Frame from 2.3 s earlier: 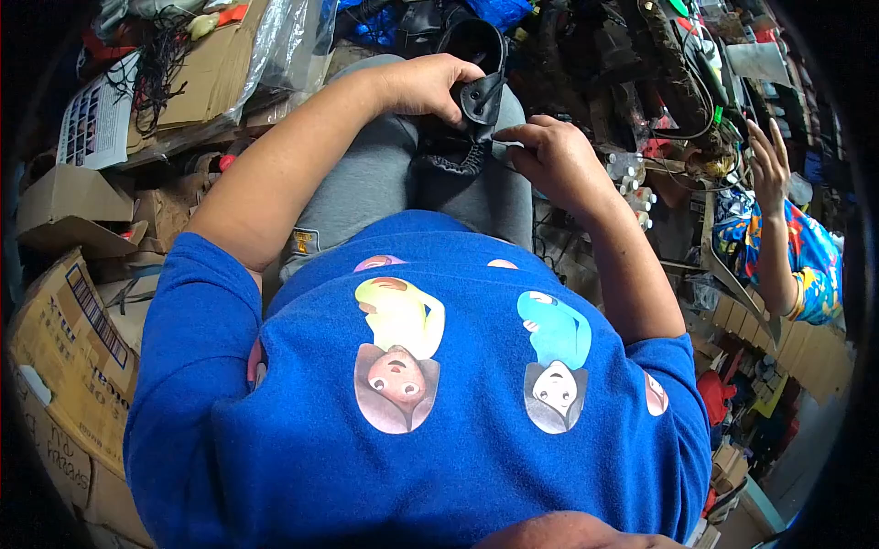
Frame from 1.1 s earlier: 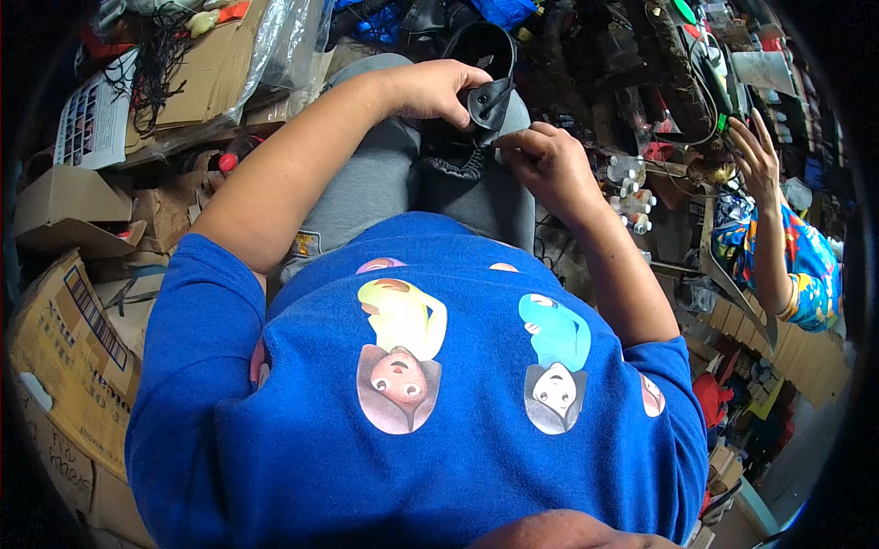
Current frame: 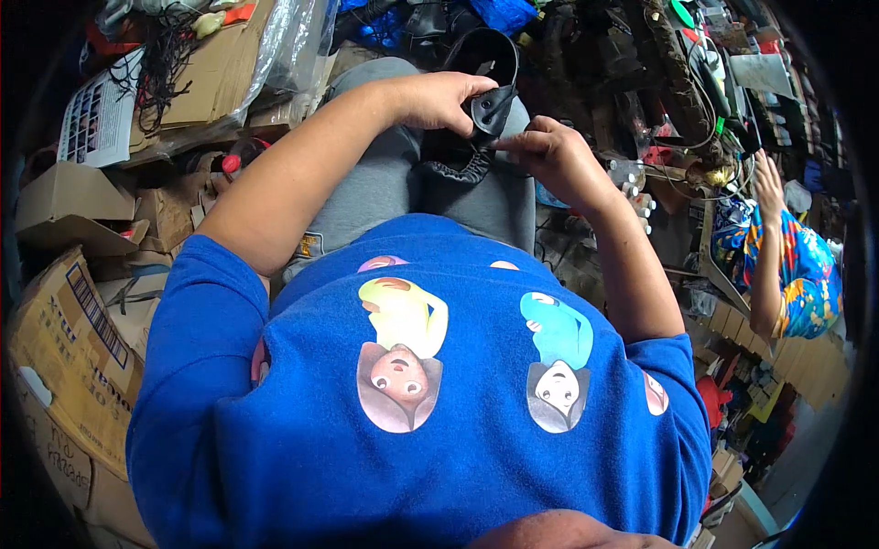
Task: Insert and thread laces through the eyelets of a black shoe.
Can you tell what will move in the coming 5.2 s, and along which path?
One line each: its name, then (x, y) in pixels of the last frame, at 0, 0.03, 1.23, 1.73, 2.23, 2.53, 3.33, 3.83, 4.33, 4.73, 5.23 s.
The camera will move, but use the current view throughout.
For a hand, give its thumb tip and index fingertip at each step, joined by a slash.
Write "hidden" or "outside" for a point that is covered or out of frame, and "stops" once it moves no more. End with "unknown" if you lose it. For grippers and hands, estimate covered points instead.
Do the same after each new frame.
black leather shoe: (481, 113) (481, 112) (481, 114) (480, 113) (482, 112) (483, 112) (480, 110) (481, 109) (494, 114) (499, 108) (494, 103)
left hand: (471, 135)/(497, 112) (470, 135)/(497, 112) (470, 137)/(499, 108) (473, 138)/(495, 114) (471, 137)/(486, 135) (477, 137)/(488, 132) (475, 131)/(480, 128) (478, 127)/(484, 124) (492, 119)/(502, 116) (498, 119)/(503, 118) (487, 120)/(493, 121)
right hand: (518, 161)/(500, 147) (519, 161)/(501, 147) (514, 155)/(503, 148) (514, 153)/(501, 144) (516, 164)/(503, 149) (518, 162)/(506, 149) (518, 158)/(504, 144) (521, 155)/(502, 141) (536, 158)/(515, 141) (534, 160)/(517, 142) (528, 152)/(513, 139)

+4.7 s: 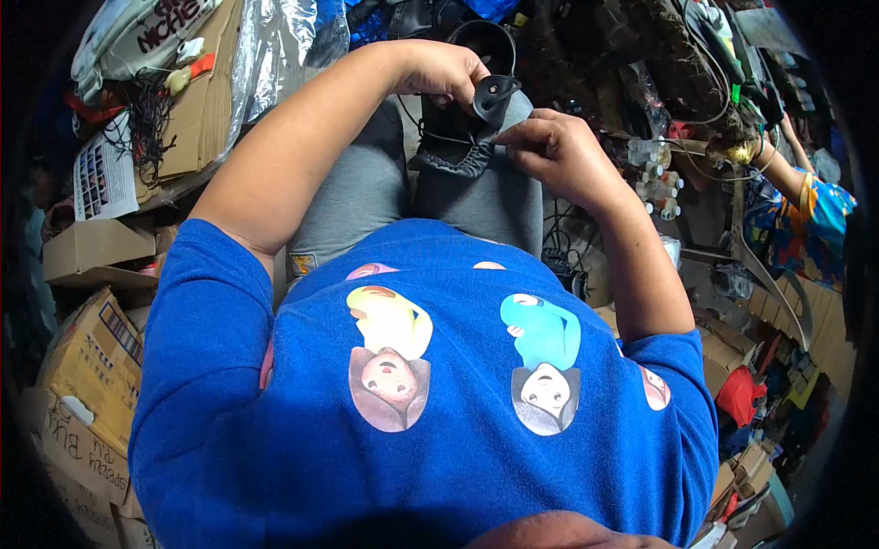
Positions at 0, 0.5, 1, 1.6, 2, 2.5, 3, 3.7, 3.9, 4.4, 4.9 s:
thin black lace: (470, 141) (475, 144) (469, 144) (472, 145) (474, 147) (473, 147) (475, 144) (478, 140) (480, 139) (482, 142) (506, 127)
left hand: (479, 118)/(486, 115) (467, 121)/(476, 120) (461, 113)/(471, 115) (473, 116)/(470, 120) (462, 125)/(468, 121) (455, 126)/(465, 128) (451, 124)/(464, 129) (463, 118)/(471, 118) (467, 118)/(475, 117) (465, 121)/(472, 120) (508, 107)/(504, 99)
right hand: (523, 158)/(502, 141) (516, 150)/(497, 138) (512, 154)/(497, 138) (511, 154)/(495, 139) (512, 157)/(499, 142) (509, 155)/(499, 141) (506, 153)/(497, 139) (511, 136)/(498, 128) (513, 136)/(500, 126) (516, 155)/(500, 141) (525, 128)/(529, 106)

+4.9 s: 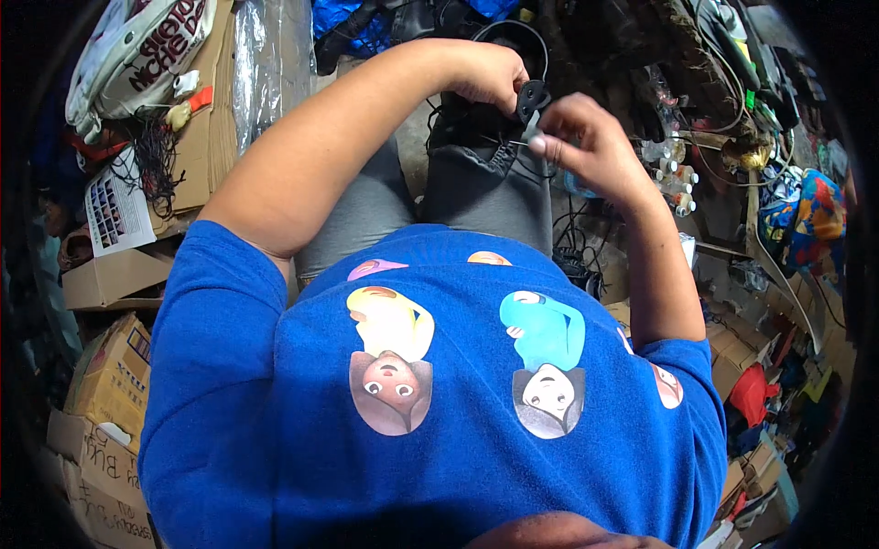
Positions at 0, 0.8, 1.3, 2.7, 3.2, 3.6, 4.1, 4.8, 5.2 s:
thin black lace: (514, 141) (517, 161) (517, 161) (510, 150) (506, 150) (505, 151) (502, 149) (512, 140) (507, 139)
left hand: (515, 120)/(511, 110) (487, 124)/(512, 103) (488, 133)/(510, 104) (490, 137)/(498, 136) (489, 135)/(498, 136) (488, 133)/(498, 135) (492, 133)/(502, 129) (490, 134)/(517, 105) (488, 133)/(513, 102)
right hand: (533, 145)/(537, 120) (541, 128)/(536, 83) (544, 126)/(539, 81) (532, 168)/(522, 151) (526, 168)/(519, 152) (524, 170)/(515, 153) (525, 164)/(517, 150) (532, 140)/(521, 136) (527, 144)/(519, 133)

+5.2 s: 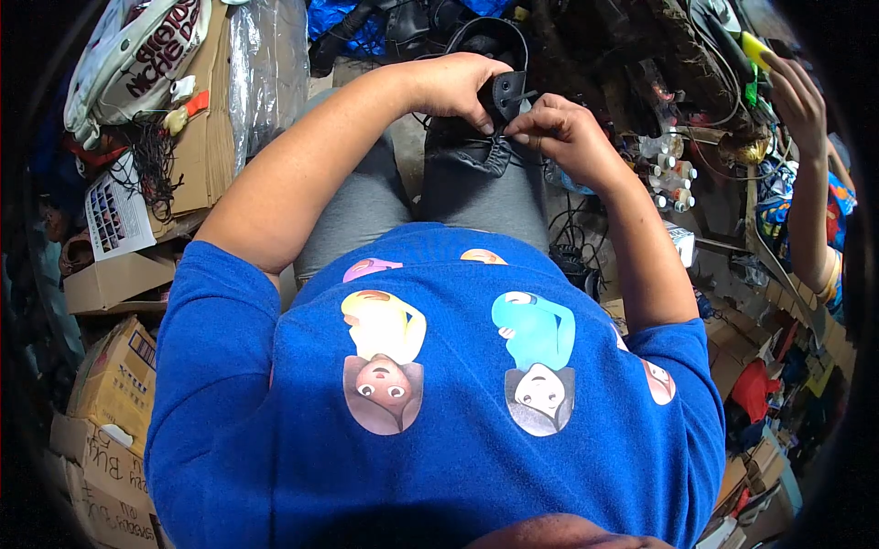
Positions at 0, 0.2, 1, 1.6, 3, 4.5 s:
black leather shoe: (488, 104) (492, 102) (449, 112) stops
thin black lace: (501, 137) (500, 136) (453, 156) (405, 160) (455, 158) (450, 156)
left hand: (482, 131)/(507, 101) (483, 123)/(507, 92) (366, 131)/(375, 116) (185, 129)/(190, 91) (425, 165)/(436, 157) (426, 174)/(438, 158)
right hand: (521, 142)/(513, 131) (514, 144)/(509, 131) (490, 156)/(471, 148) (498, 175)/(478, 165) (511, 159)/(480, 153) (498, 171)/(479, 152)

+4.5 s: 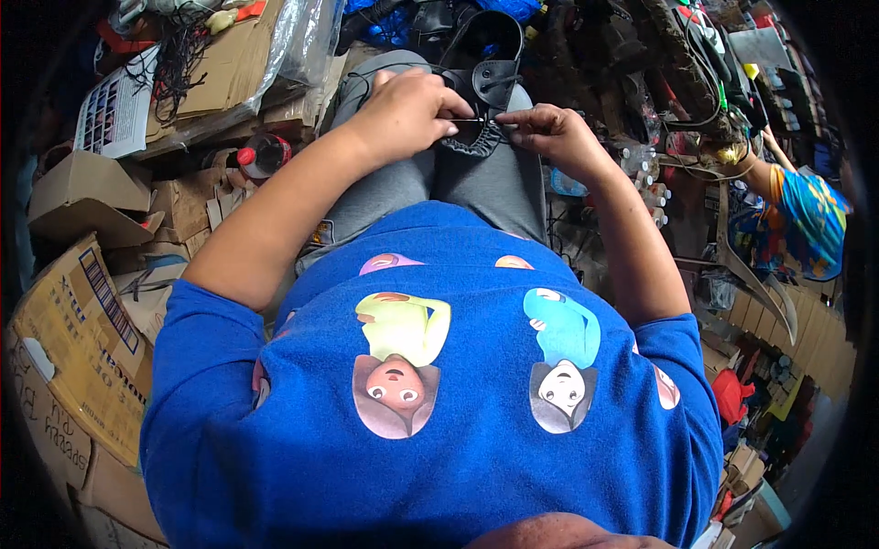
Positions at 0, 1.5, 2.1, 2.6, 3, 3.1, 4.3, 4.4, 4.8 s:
thin black lace: (474, 121) (511, 122) (489, 113) (520, 93) (454, 115) (453, 116) (497, 125) (496, 125) (483, 115)
left hand: (452, 130)/(465, 117) (464, 124)/(466, 122) (447, 120)/(457, 120) (497, 114)/(488, 120) (277, 123)/(271, 118) (309, 124)/(304, 114) (473, 126)/(495, 115) (471, 126)/(495, 115) (468, 109)/(487, 102)
right hand: (516, 142)/(500, 123) (545, 126)/(547, 123) (522, 126)/(511, 119) (549, 55)/(534, 60) (623, 183)/(628, 177) (616, 185)/(618, 177) (520, 139)/(507, 127) (523, 138)/(506, 128) (504, 128)/(502, 128)

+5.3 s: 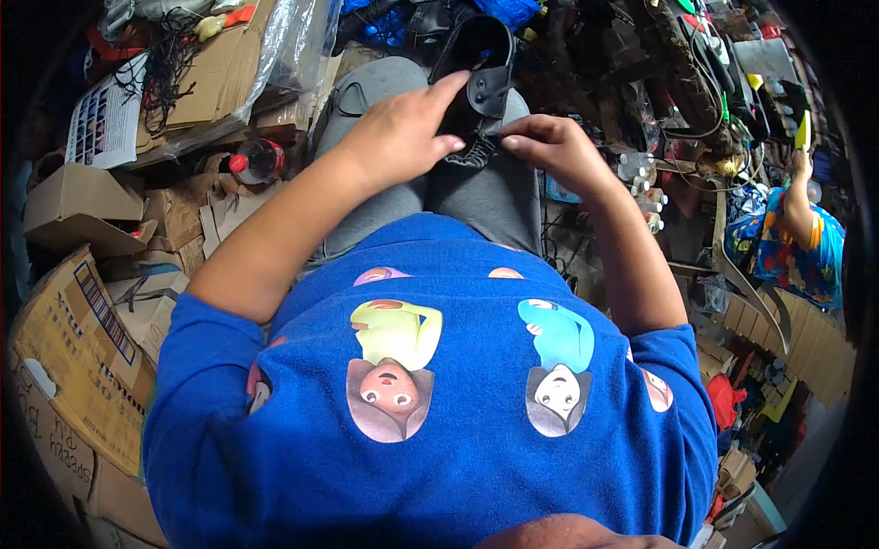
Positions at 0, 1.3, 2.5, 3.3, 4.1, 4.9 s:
thin black lace: (488, 136) (451, 114) (500, 140) stops
left hand: (451, 131)/(459, 100) (276, 52)/(288, 59) (471, 125)/(494, 99) (475, 123)/(492, 99) (474, 124)/(493, 100) (484, 127)/(488, 97)
right hand: (513, 144)/(510, 139) (614, 151)/(597, 134) (527, 154)/(512, 137) stops

